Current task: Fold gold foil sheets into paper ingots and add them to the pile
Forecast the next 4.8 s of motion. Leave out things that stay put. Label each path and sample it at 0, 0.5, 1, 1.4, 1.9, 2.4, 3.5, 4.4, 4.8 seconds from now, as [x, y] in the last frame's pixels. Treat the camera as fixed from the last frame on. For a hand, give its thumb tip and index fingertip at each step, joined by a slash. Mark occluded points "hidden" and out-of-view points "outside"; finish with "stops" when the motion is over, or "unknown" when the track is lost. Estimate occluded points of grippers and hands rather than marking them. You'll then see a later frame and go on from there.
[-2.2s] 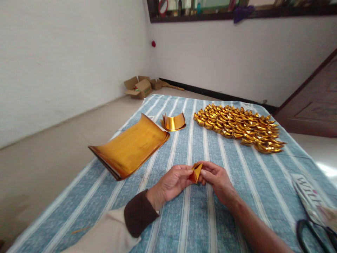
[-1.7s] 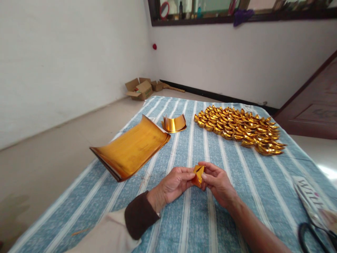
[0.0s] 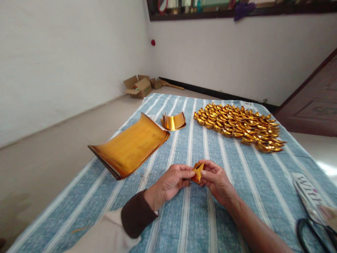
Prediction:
small folded gold foil ingot: [198, 173] [197, 173] [197, 173] [197, 173] [198, 169] [198, 167] [194, 164] [197, 164] [197, 165]
left hand: [197, 175]/[197, 175] [196, 173]/[194, 174] [195, 170]/[195, 173] [195, 170]/[195, 172] [196, 175]/[198, 169] [194, 168]/[199, 169] [189, 163]/[195, 166] [191, 164]/[196, 168] [192, 164]/[197, 168]
right hand: [201, 172]/[200, 164] [199, 172]/[199, 165] [200, 170]/[200, 165] [201, 171]/[200, 165] [205, 166]/[203, 164] [204, 164]/[202, 168] [199, 172]/[194, 169] [199, 171]/[200, 174] [199, 170]/[200, 175]

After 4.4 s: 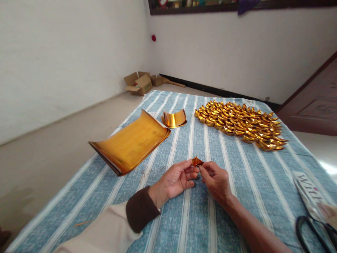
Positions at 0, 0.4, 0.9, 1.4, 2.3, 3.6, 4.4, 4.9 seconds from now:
left hand: [191, 161]/[197, 165] [192, 161]/[197, 165] [192, 161]/[197, 166] [192, 162]/[198, 166] [193, 161]/[198, 166] [199, 166]/[201, 173] [196, 163]/[197, 170] [196, 163]/[196, 169]
right hand: [199, 168]/[200, 171] [199, 167]/[200, 172] [199, 167]/[201, 172] [200, 166]/[201, 172] [200, 168]/[199, 172] [202, 168]/[199, 171] [200, 169]/[198, 164] [200, 168]/[197, 162]

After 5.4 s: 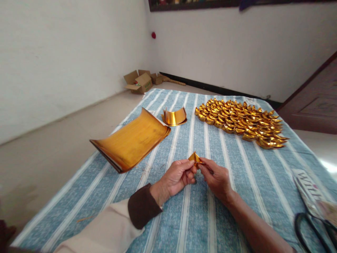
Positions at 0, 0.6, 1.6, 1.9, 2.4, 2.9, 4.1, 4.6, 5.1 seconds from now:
left hand: [196, 161]/[196, 167] [196, 163]/[198, 168] [193, 161]/[198, 162] [195, 164]/[197, 161] [196, 169]/[196, 164] [194, 165]/[197, 162] [196, 167]/[197, 163] stops

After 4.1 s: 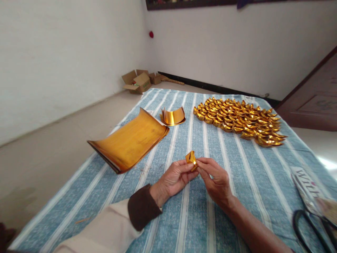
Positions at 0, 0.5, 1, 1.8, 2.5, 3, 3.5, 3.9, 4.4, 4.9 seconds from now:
left hand: [195, 166]/[195, 162] [195, 166]/[196, 161] [196, 167]/[198, 162] [197, 168]/[197, 164] [196, 167]/[197, 162] [193, 162]/[195, 160] stops

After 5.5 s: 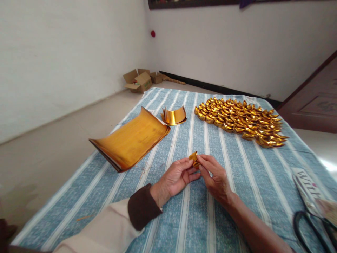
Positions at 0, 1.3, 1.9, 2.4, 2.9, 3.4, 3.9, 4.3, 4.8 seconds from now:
left hand: [194, 162]/[196, 159] [188, 157]/[194, 158] [192, 162]/[197, 161] [196, 167]/[200, 160] [196, 166]/[200, 162] [198, 167]/[199, 163] stops
right hand: [202, 167]/[195, 157] [202, 164]/[198, 165] [204, 164]/[200, 164] [201, 168]/[200, 159] [204, 167]/[199, 160] [204, 168]/[198, 163] [203, 167]/[197, 164] [202, 166]/[198, 165] [200, 168]/[196, 159]

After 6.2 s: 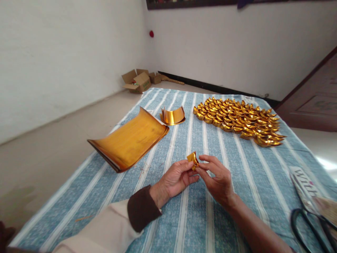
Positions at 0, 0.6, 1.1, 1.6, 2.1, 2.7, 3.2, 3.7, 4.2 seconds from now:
left hand: [195, 164]/[196, 163] [191, 159]/[195, 158] [190, 158]/[194, 158] [188, 158]/[193, 158] [188, 159]/[192, 158] [194, 165]/[197, 159] [196, 169]/[198, 163] [195, 165]/[196, 162] [195, 165]/[197, 163]

